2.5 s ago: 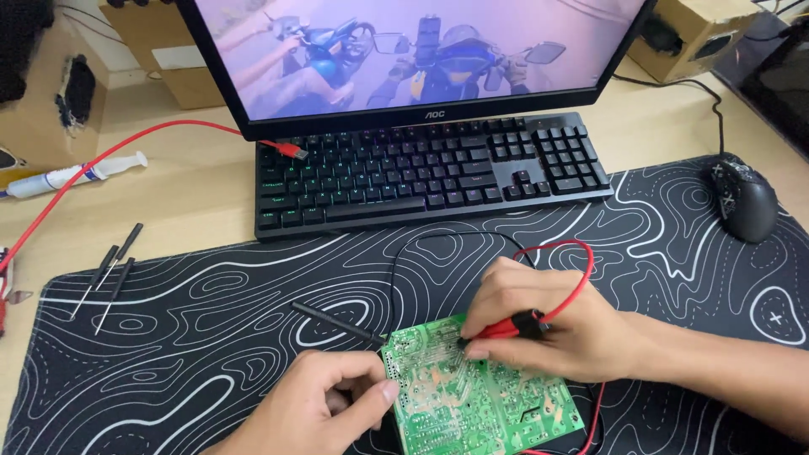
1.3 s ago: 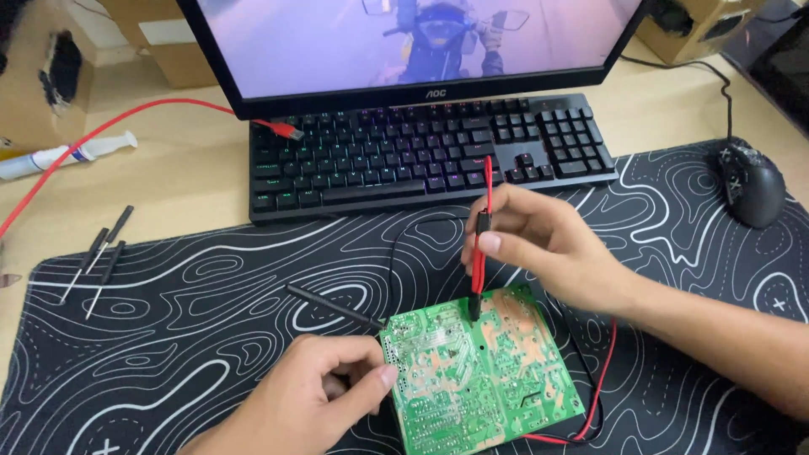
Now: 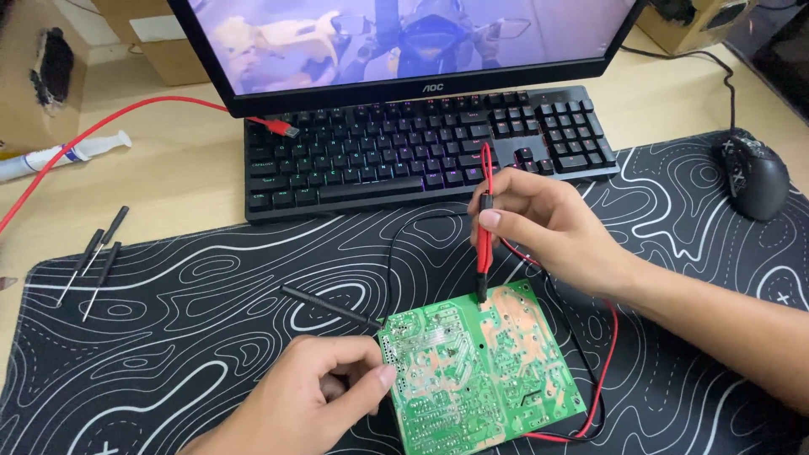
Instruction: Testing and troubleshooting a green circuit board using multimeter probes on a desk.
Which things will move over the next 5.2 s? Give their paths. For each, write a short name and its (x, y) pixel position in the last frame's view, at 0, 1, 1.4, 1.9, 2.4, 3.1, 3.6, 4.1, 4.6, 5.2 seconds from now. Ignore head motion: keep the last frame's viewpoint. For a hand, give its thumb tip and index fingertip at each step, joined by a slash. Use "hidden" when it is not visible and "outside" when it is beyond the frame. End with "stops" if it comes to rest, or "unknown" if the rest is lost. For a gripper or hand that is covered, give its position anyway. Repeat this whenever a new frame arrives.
right hand: (484, 215)/(475, 214) (478, 220)/(468, 217) (473, 253)/(446, 222) (473, 250)/(451, 216) (475, 241)/(456, 209) (478, 248)/(470, 221) (477, 248)/(468, 221) (482, 249)/(482, 219) (489, 255)/(486, 234) (491, 256)/(488, 238)

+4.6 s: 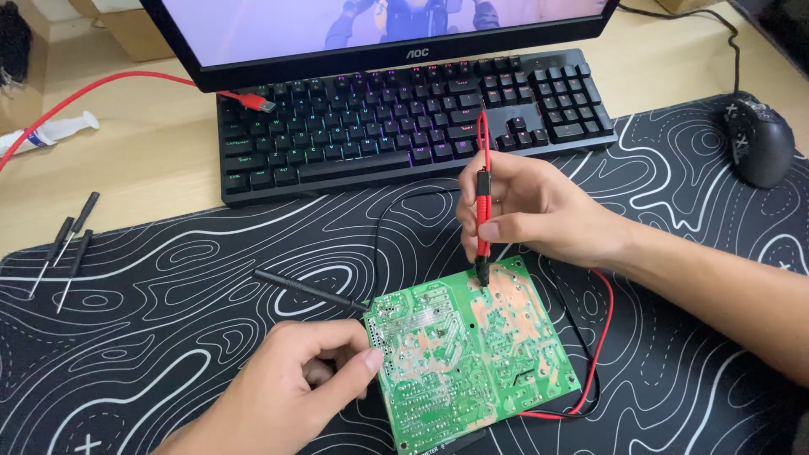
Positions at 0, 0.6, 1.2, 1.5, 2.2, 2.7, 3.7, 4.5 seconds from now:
red multimeter probe: (483, 226) (487, 226) (540, 257) (545, 250) (534, 252) (527, 250) (518, 241) (535, 240)
right hand: (478, 233)/(474, 210) (479, 233)/(476, 214) (538, 277)/(534, 267) (542, 264)/(537, 256) (537, 256)/(520, 251) (531, 231)/(507, 243) (509, 220)/(494, 233) (536, 224)/(524, 231)

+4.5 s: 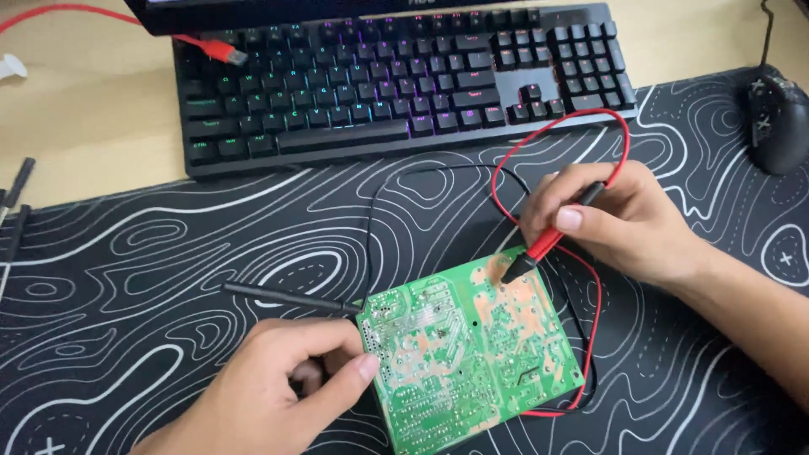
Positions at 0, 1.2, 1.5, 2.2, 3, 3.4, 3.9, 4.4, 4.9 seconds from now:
red multimeter probe: (551, 235) (544, 249) (533, 245) (543, 255) (548, 256) (561, 264) (555, 265) stops
black antenna-like rod: (291, 298) (291, 298) (291, 298) (291, 298) (291, 298) (291, 298) (291, 298) (291, 298) (306, 265)
left hand: (374, 362)/(350, 398) (367, 365)/(341, 400) (367, 364)/(341, 398) (368, 364)/(339, 398) (367, 364)/(337, 398) (367, 364)/(338, 397) (367, 364)/(341, 397) (428, 405)/(420, 358) (434, 376)/(434, 344)
right hand: (554, 217)/(538, 223) (537, 232)/(524, 248) (519, 228)/(518, 245) (539, 246)/(528, 258) (542, 246)/(530, 262) (559, 263)/(539, 276) (558, 260)/(534, 272) (549, 262)/(532, 275) (549, 264)/(532, 279)

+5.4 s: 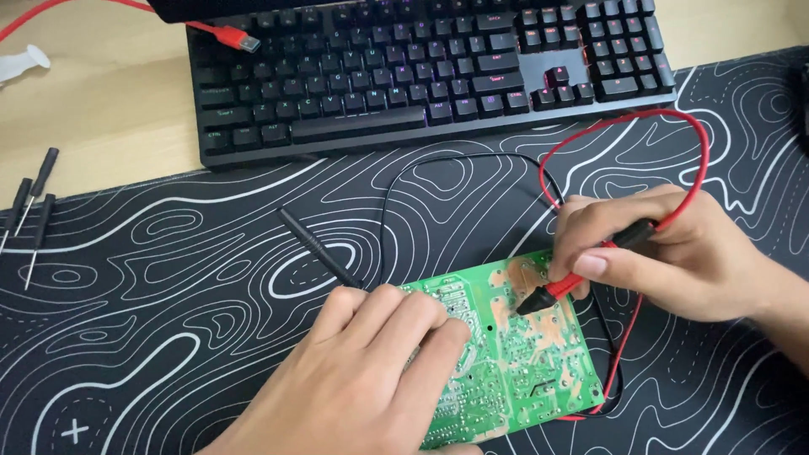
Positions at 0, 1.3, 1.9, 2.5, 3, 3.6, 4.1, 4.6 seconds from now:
red multimeter probe: (583, 269) (588, 299) (585, 307) stops
left hand: outside/(443, 347) (444, 309)/(427, 365) (460, 324)/(419, 291) (454, 325)/(418, 284) (434, 309)/(427, 346) (460, 321)/(446, 341) (477, 339)/(464, 347) (472, 384)/(439, 365)
right hand: (577, 264)/(555, 278) (564, 308)/(554, 318) (550, 318)/(550, 327) (555, 317)/(551, 329) (559, 317)/(552, 324) (545, 324)/(545, 323) (544, 326)/(550, 328) (555, 321)/(551, 326)

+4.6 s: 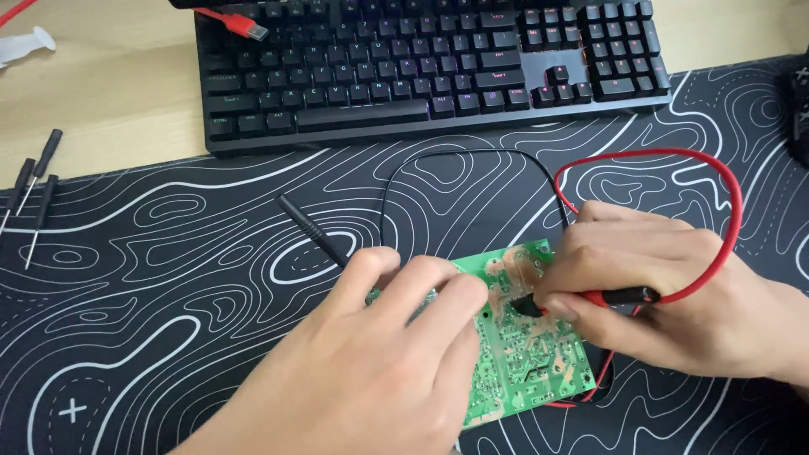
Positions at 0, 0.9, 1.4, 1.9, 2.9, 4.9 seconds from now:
red multimeter probe: (584, 300) (585, 297) (586, 298) (588, 292) (408, 319) (464, 275)
left hand: (472, 368)/(439, 350) (459, 363)/(448, 343) (449, 357)/(438, 364) (451, 345)/(435, 350) (427, 321)/(436, 317) (472, 299)/(464, 271)
right hand: (554, 309)/(548, 315) (553, 308)/(549, 307) (555, 308)/(549, 310) (556, 304)/(549, 306) outside outside

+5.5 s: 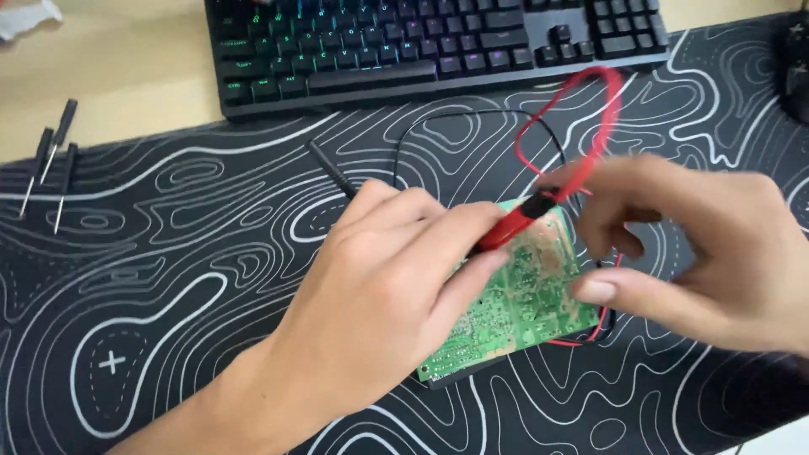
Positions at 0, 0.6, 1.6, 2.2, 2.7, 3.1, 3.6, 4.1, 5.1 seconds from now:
red multimeter probe: (506, 227) (561, 226) (555, 233) (555, 241) (552, 246) (553, 250) (517, 226) (526, 220) (528, 217)
black antenna-like rod: (339, 178) (339, 178) (355, 191) (355, 193) (355, 207) (368, 216) (360, 211) (357, 197) (355, 201)
left hand: (506, 253)/(498, 224) (384, 278)/(348, 285) (403, 317)/(345, 178) (381, 291)/(313, 150) (417, 329)/(339, 183) (426, 340)/(355, 189) (417, 327)/(321, 167) (407, 305)/(307, 142) (369, 244)/(310, 143)
right hand: (585, 283)/(560, 205) (565, 239)/(525, 234) (572, 237)/(525, 223) (577, 243)/(529, 238) (574, 255)/(524, 242) (572, 263)/(527, 245) (492, 221)/(502, 252) (510, 212)/(502, 244) (514, 203)/(514, 239)

